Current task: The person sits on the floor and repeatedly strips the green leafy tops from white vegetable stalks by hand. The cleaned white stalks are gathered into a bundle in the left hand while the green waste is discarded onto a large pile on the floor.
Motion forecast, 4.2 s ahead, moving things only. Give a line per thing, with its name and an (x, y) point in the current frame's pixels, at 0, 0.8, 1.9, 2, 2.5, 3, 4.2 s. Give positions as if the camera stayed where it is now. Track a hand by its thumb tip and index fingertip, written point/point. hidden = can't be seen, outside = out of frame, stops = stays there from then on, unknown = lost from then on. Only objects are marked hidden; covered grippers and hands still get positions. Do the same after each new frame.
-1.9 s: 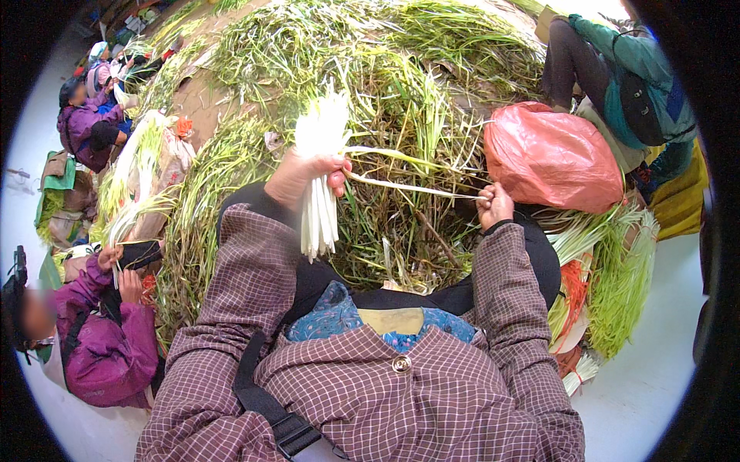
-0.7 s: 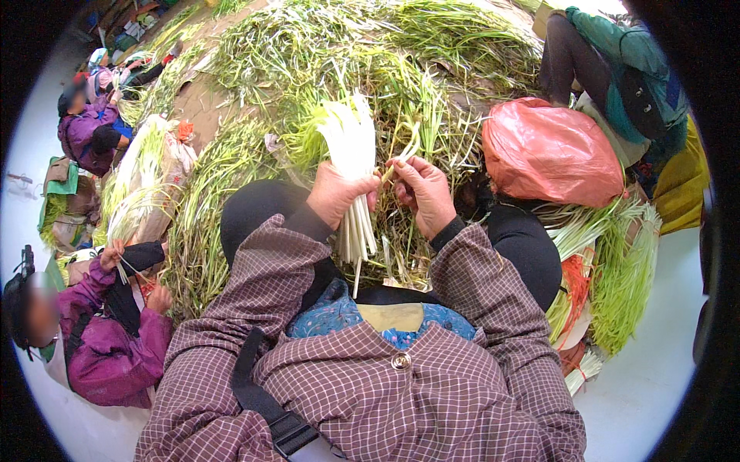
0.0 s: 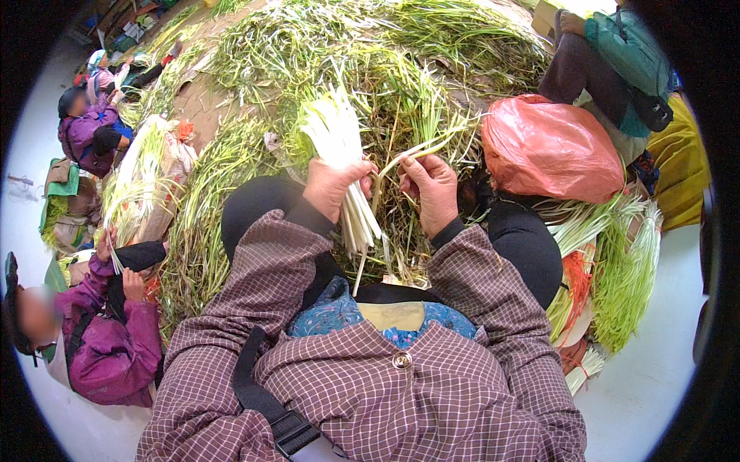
bundle of white stalks: (343, 171) (340, 169) (353, 172) (351, 172) (322, 161) (355, 174) (343, 171)
leafy vegetable stalk: (393, 163) (408, 169) (387, 172) (392, 175) (404, 178) (391, 179) (373, 173)
left hand: (369, 164)/(367, 162) (370, 165)/(366, 158) (382, 173)/(376, 169) (376, 170)/(371, 165) (349, 150)/(345, 143) (383, 188)/(381, 180) (368, 183)/(366, 175)
right hand: (404, 160)/(400, 160) (426, 158)/(415, 156) (392, 171)/(387, 172) (397, 170)/(393, 173) (408, 175)/(405, 178) (392, 182)/(393, 179) (403, 176)/(392, 181)

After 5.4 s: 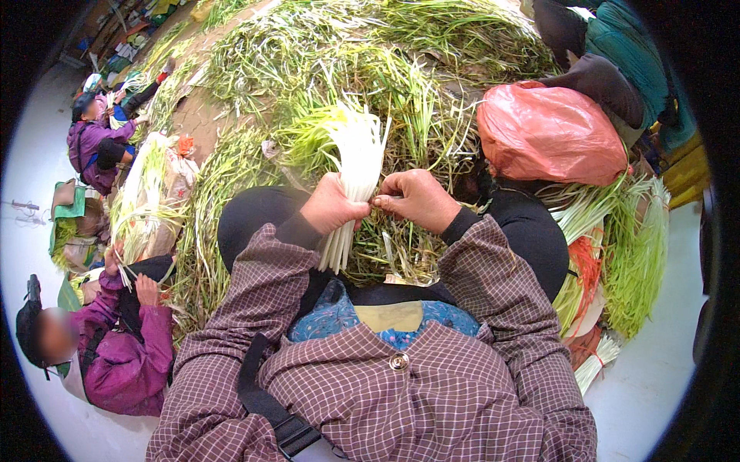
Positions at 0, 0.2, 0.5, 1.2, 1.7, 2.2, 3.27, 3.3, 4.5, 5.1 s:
bundle of white stalks: (353, 185) (353, 185) (338, 182) (279, 169) (264, 171) (246, 169) (303, 173) (306, 174) (247, 150) (298, 165)
leafy vegetable stalk: (373, 191) (374, 191) (375, 181) (330, 179) (339, 175) (317, 166) (329, 194) (331, 194) hidden hidden
left hand: (373, 206)/(375, 197) (372, 204)/(373, 195) (365, 190)/(362, 185) (283, 142)/(295, 141) (257, 141)/(270, 139) (239, 135)/(247, 135) (314, 152)/(324, 145) (319, 154)/(327, 147) (227, 116)/(235, 113) (287, 127)/(293, 132)
right hand: (378, 202)/(384, 202) (380, 192)/(384, 192) (407, 163)/(392, 173) (384, 209)/(383, 216) (430, 216)/(435, 217) (442, 223)/(449, 217) (333, 198)/(340, 221) (337, 197)/(344, 220) (396, 247)/(400, 247) (407, 200)/(405, 174)

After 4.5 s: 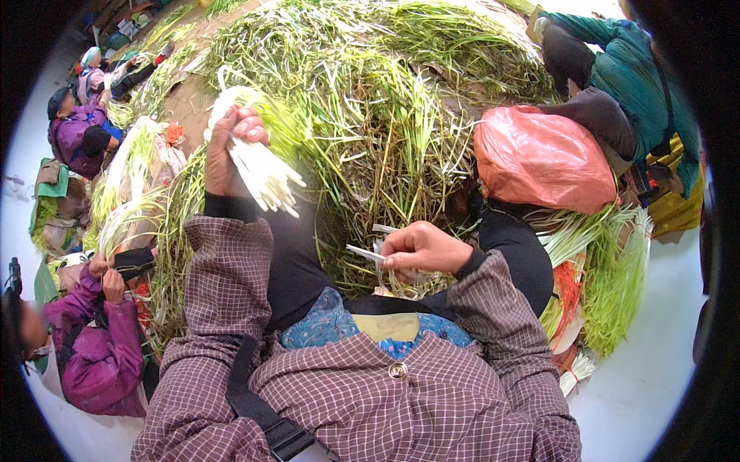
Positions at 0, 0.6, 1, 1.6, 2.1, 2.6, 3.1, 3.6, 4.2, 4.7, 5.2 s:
bundle of white stalks: (249, 150) (300, 172) (303, 172) (320, 167) (320, 171) (332, 179) (334, 179) (329, 172) (262, 148) (324, 173) (322, 176)
leafy vegetable stalk: hidden hidden hidden (432, 171) (380, 191) (367, 185) (364, 181) (361, 180) (312, 166) (358, 183) (415, 174)
left hand: (232, 112)/(241, 110) (293, 131)/(298, 136) (299, 134)/(305, 134) (331, 145)/(333, 142) (344, 155)/(341, 151) (359, 168)/(352, 167) (361, 170)/(356, 167) (349, 158)/(347, 159) (276, 118)/(275, 116) (345, 156)/(349, 152) (343, 162)/(340, 157)
right hand: (391, 262)/(394, 262) (396, 212)/(397, 187) (393, 230)/(391, 224) (428, 175)/(432, 176) (374, 219)/(387, 211) (372, 191)/(376, 185) (372, 159)/(370, 161) (396, 170)/(390, 168) (419, 293)/(425, 284) (365, 190)/(357, 186) (410, 170)/(397, 179)

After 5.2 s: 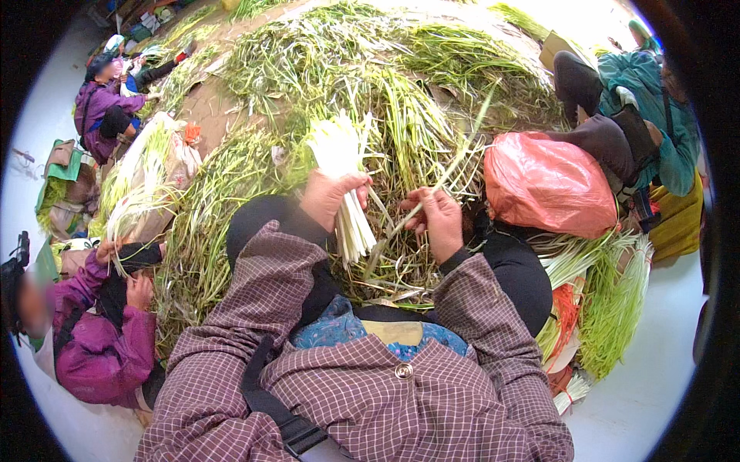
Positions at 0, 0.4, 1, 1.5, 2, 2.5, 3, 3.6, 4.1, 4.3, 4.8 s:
bundle of white stalks: (343, 188) (336, 184) (366, 203) (384, 210) (372, 203) (344, 187) (320, 172) (353, 194) (323, 175) (298, 163) (322, 178)
leafy vegetable stalk: (430, 194) (437, 203) (386, 218) (407, 218) (392, 209) (378, 211) (393, 157) (373, 179) (355, 197) (330, 189) hidden
left hand: (365, 177)/(362, 172) (360, 177)/(358, 173) (391, 216)/(386, 211) (401, 236)/(401, 227) (394, 214)/(391, 210) (363, 168)/(361, 168) (326, 146)/(333, 148) (375, 182)/(368, 177) (332, 146)/(337, 148) (290, 129)/(300, 131) (328, 146)/(333, 147)
right hand: (426, 190)/(412, 197) (432, 203)/(420, 213) (386, 243)/(385, 238) (431, 151)/(423, 155) (486, 194)/(472, 202) (392, 228)/(383, 211) (409, 201)/(397, 216) (384, 197)/(382, 206) (383, 246)/(381, 258) (389, 275)/(391, 265) (410, 212)/(416, 212)

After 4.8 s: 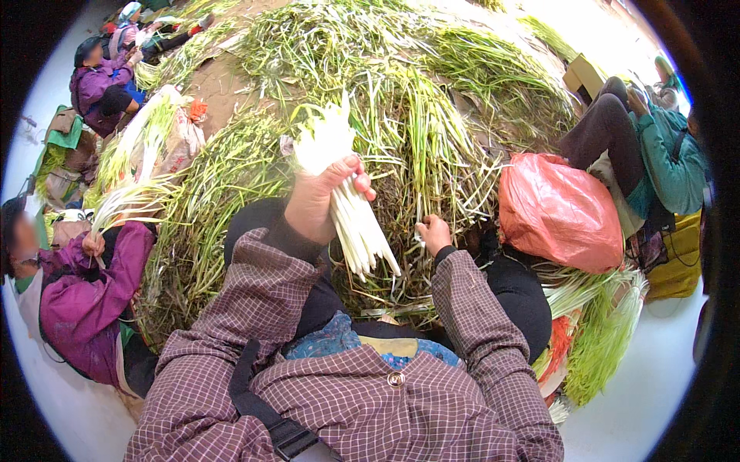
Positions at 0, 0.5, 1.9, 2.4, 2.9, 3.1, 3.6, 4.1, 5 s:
bundle of white stalks: (341, 191) (346, 190) (359, 200) (367, 203) (365, 204) (359, 200) (334, 184) (301, 168) (365, 207)
leafy vegetable stalk: (419, 208) (423, 210) (392, 211) (397, 208) (390, 206) (386, 200) (362, 179) (345, 164) (394, 204)
left hand: (352, 156)/(357, 157) (364, 166)/(364, 163) (389, 195)/(383, 188) (395, 200)/(390, 195) (393, 196)/(386, 191) (386, 186)/(378, 181) (360, 163)/(351, 153) (314, 128)/(315, 123) (397, 187)/(390, 181)
right hand: (419, 223)/(425, 223) (422, 218)/(419, 216) (395, 245)/(393, 240) (405, 208)/(406, 211) (409, 213)/(409, 211) (420, 221)/(411, 220) (411, 241)/(408, 240) (431, 261)/(435, 264) (409, 235)/(409, 223)

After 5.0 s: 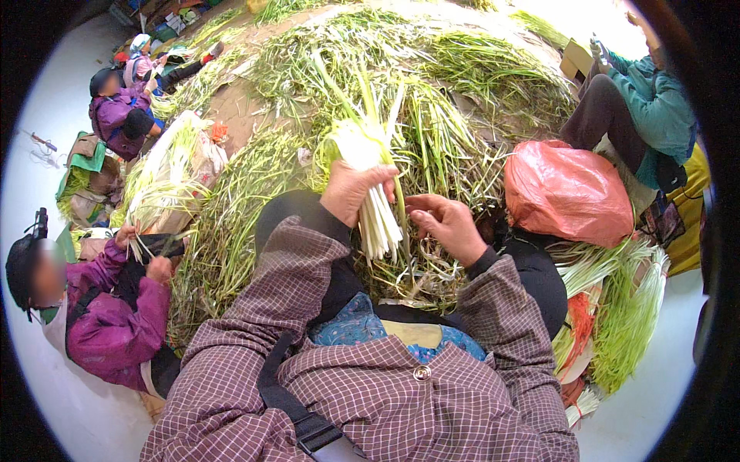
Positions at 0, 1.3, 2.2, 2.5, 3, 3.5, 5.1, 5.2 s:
bundle of white stalks: (370, 188) (389, 193) (385, 201) (392, 202) (395, 208) (389, 207) (386, 197) (389, 199)
leafy vegetable stalk: (397, 185) (424, 205) (454, 201) (482, 201) (457, 186) (409, 207) (429, 196) (434, 194)
left hand: (395, 168)/(390, 165) (412, 190)/(409, 189) (407, 190)/(406, 188) (407, 214)/(405, 211) (421, 214)/(416, 212) (414, 204)/(412, 200) (410, 187)/(406, 189) (414, 193)/(410, 194)
right hand: (416, 216)/(415, 206) (424, 212)/(418, 218) (450, 193)/(444, 198) (490, 183)/(480, 188) (463, 175)/(450, 181) (431, 205)/(423, 205) (438, 244)/(431, 259) (444, 239)/(435, 255)

